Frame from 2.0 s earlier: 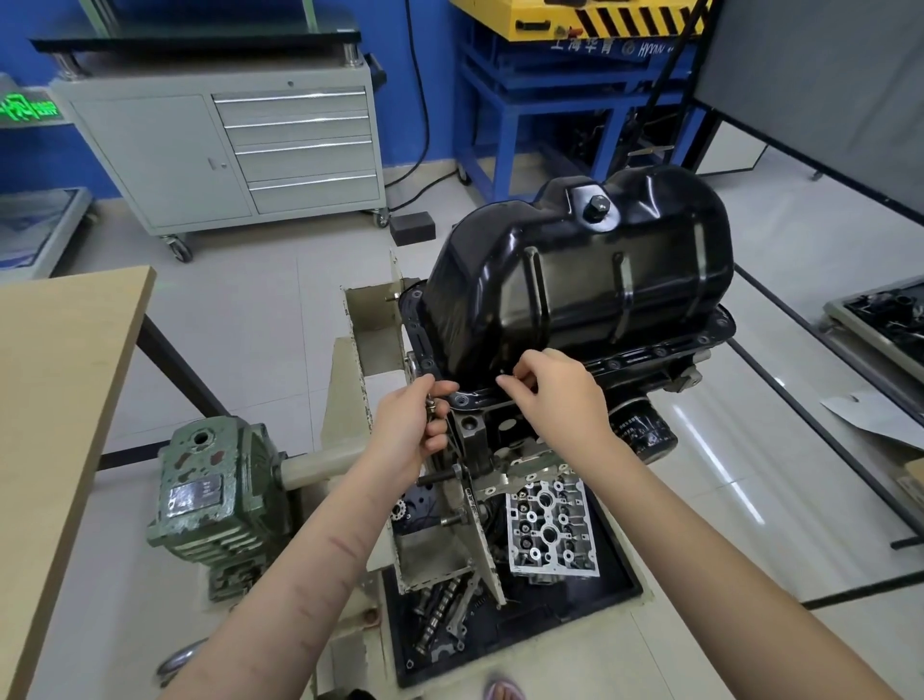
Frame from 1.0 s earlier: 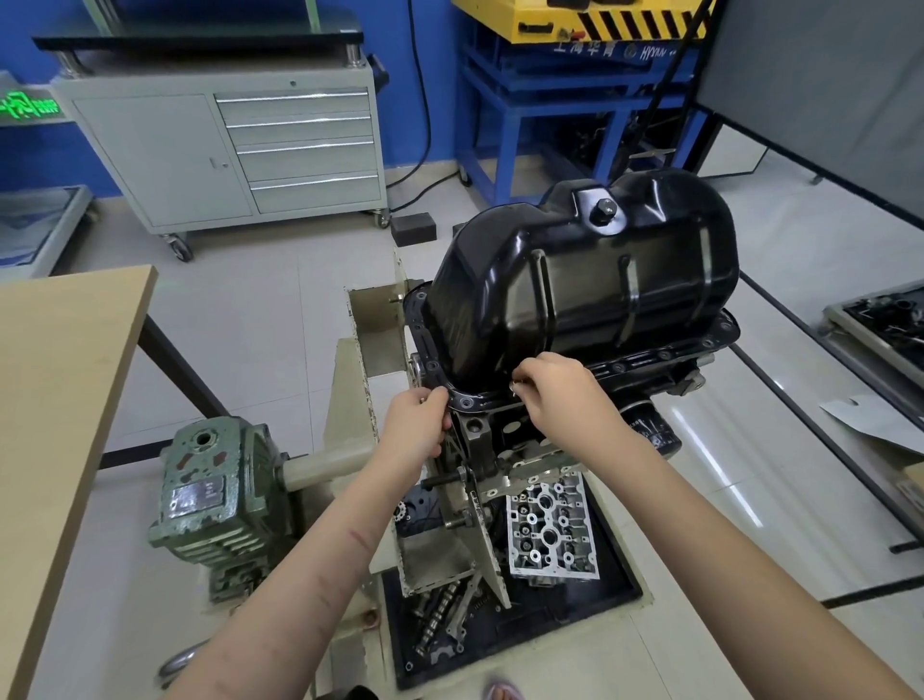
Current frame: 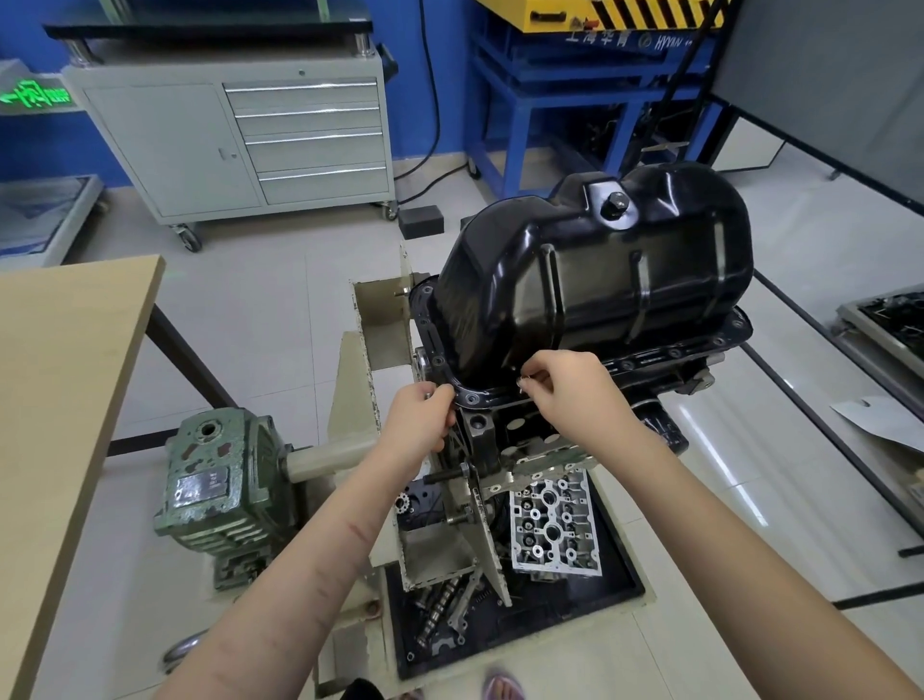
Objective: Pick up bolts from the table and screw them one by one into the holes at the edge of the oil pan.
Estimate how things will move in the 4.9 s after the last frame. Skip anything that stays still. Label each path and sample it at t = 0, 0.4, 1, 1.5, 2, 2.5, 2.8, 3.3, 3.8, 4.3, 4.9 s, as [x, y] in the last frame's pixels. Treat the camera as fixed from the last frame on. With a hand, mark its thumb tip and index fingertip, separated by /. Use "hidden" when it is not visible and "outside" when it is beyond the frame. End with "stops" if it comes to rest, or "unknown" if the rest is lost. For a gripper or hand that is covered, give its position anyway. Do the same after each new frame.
silver bolt: [521, 384] [520, 381] [514, 375] [509, 370] hidden hidden hidden hidden [519, 384] [522, 386] hidden
left hand: [446, 390]/[446, 405] [441, 390]/[447, 404] [441, 390]/[445, 404] [443, 389]/[446, 402] [442, 392]/[441, 406] [433, 351]/[451, 383] [446, 357]/[466, 384] [447, 364]/[481, 371] [446, 370]/[482, 377] [446, 373]/[481, 378] [472, 397]/[485, 376]

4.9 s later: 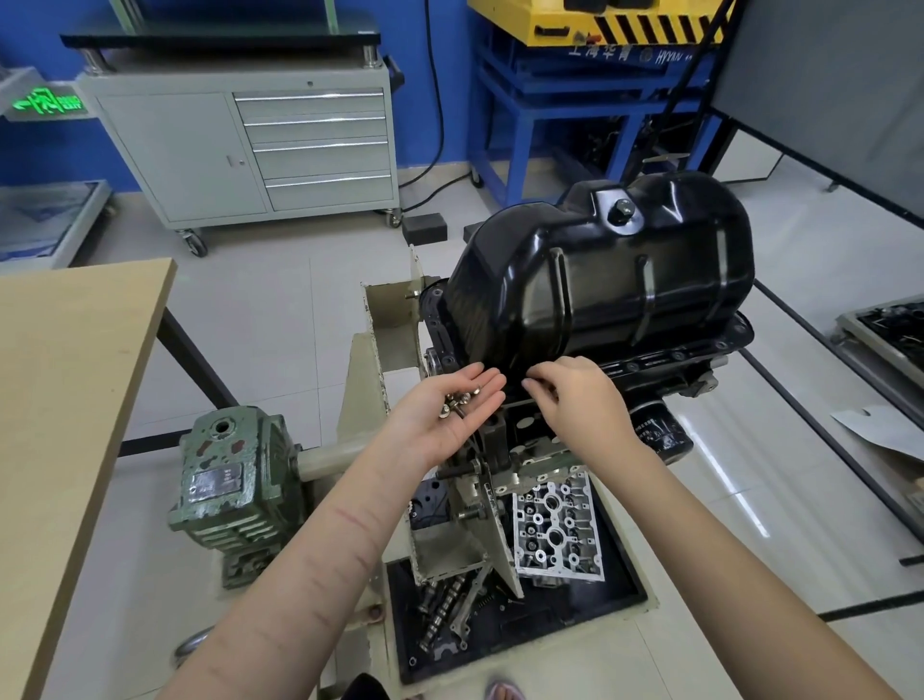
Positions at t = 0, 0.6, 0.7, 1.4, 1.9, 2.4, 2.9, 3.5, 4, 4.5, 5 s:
handful of silver bolts: [458, 401] [460, 395] [460, 394] [459, 389] [460, 390] [458, 398] [463, 399] [426, 407] stops
left hand: [484, 395]/[497, 375] [477, 372]/[489, 377] [476, 370]/[488, 376] [475, 362]/[492, 372] [468, 354]/[490, 373] [465, 350]/[483, 381] [478, 344]/[487, 378] [434, 382]/[456, 387] [426, 376]/[457, 388] [426, 379]/[457, 391] [432, 380]/[459, 392]
right hand: [523, 374]/[525, 364] [520, 368]/[533, 363] [520, 370]/[526, 364] [545, 340]/[565, 377] [525, 374]/[522, 365] [517, 358]/[532, 357] [471, 374]/[462, 382] [485, 381]/[481, 371] stops

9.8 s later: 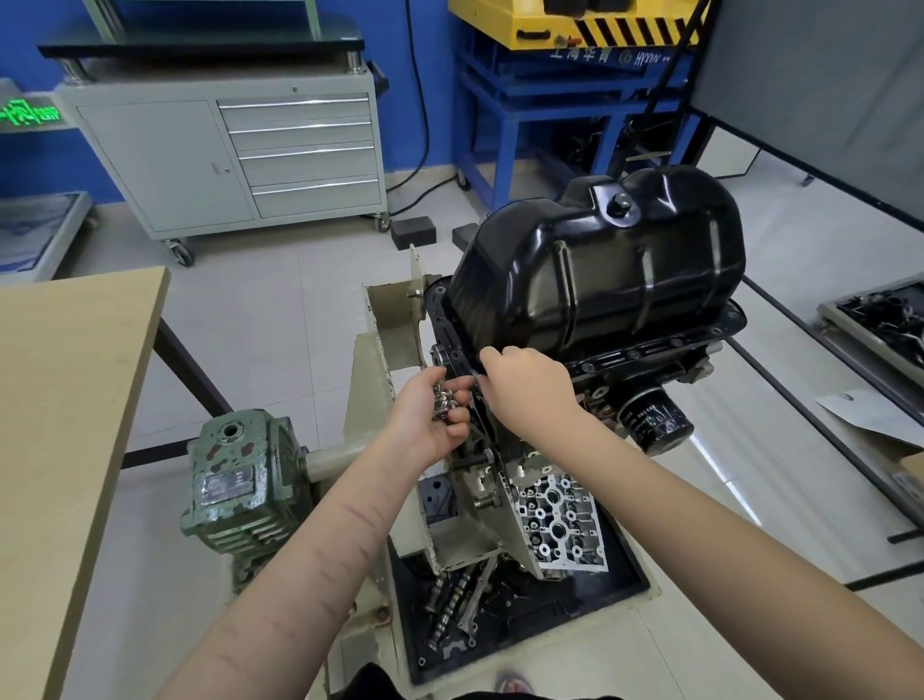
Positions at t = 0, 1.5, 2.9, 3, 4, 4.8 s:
left hand: [446, 374]/[472, 383] [446, 378]/[473, 389] [443, 384]/[468, 392] [442, 385]/[468, 393] [462, 382]/[466, 396] [467, 381]/[467, 391]
right hand: [482, 363]/[488, 357] [470, 373]/[494, 364] [501, 372]/[489, 368] stops

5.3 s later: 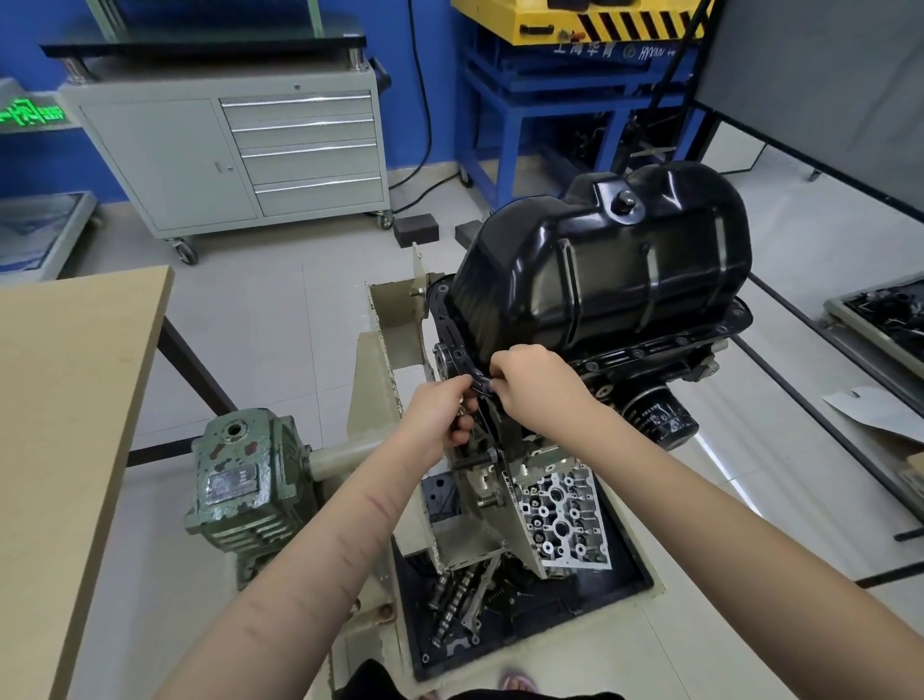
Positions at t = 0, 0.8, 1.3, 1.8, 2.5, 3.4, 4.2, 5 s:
handful of silver bolts: [461, 408] [434, 336] [443, 338] [452, 352] [451, 355] [437, 400] stops
silver bolt: hidden [472, 325] [482, 314] [480, 324] [492, 323] [492, 385] hidden hidden
left hand: [468, 380]/[473, 391] [459, 309]/[483, 310] [468, 306]/[490, 315] [467, 306]/[484, 321] [452, 308]/[486, 320] [433, 368]/[462, 374] [440, 373]/[466, 377] [442, 372]/[468, 374]
right hand: [487, 370]/[491, 364] [476, 331]/[470, 319] [482, 326]/[486, 308] [485, 335]/[480, 322] [496, 331]/[497, 321] [501, 373]/[493, 374] [494, 368]/[494, 364] [478, 366]/[495, 362]

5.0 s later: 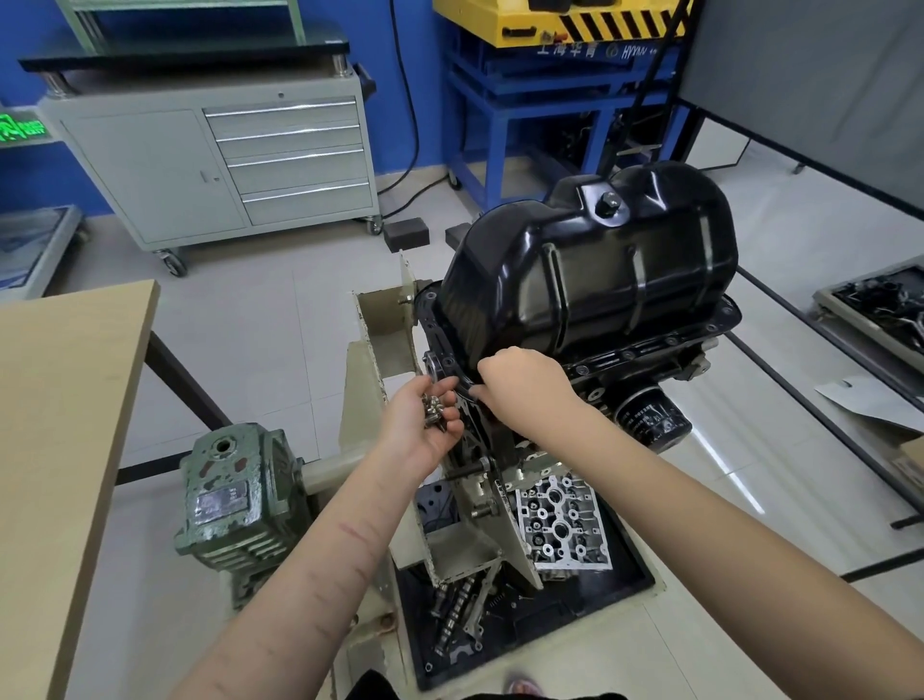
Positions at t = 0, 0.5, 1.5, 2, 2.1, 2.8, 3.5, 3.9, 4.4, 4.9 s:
left hand: [432, 381]/[458, 383] [431, 378]/[459, 380] [429, 381]/[457, 383] [427, 382]/[456, 383] [427, 381]/[456, 383] [429, 379]/[457, 379] [431, 381]/[459, 383] [433, 383]/[459, 383] [456, 383]/[477, 384] [438, 381]/[469, 385]
right hand: [468, 374]/[485, 369] [478, 380]/[479, 374] [470, 371]/[474, 362] [465, 373]/[480, 365] [466, 368]/[477, 361] [470, 375]/[475, 368] [468, 384]/[488, 366] [466, 377]/[478, 364] [525, 370]/[514, 364] [523, 377]/[513, 374]

